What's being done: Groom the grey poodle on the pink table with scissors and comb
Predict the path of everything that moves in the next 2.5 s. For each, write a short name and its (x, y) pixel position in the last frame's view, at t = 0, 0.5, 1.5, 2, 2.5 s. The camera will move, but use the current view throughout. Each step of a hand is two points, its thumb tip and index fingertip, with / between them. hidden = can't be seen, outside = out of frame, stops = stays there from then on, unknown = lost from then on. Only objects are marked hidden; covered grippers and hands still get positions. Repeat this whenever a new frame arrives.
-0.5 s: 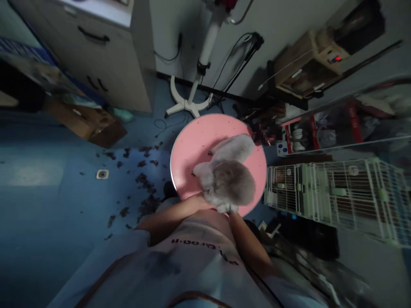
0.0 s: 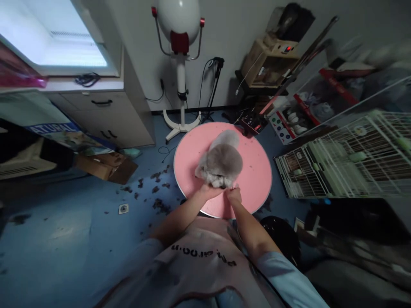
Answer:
grey poodle: (220, 161) (219, 157) (223, 148) stops
grooming scissors: hidden (221, 179) (253, 188) (248, 185) (241, 182)
pink grooming comb: hidden (216, 185) (239, 204) (244, 184) (250, 161)
left hand: (213, 172)/(219, 173) (217, 169)/(217, 170) (223, 154)/(227, 156) unknown

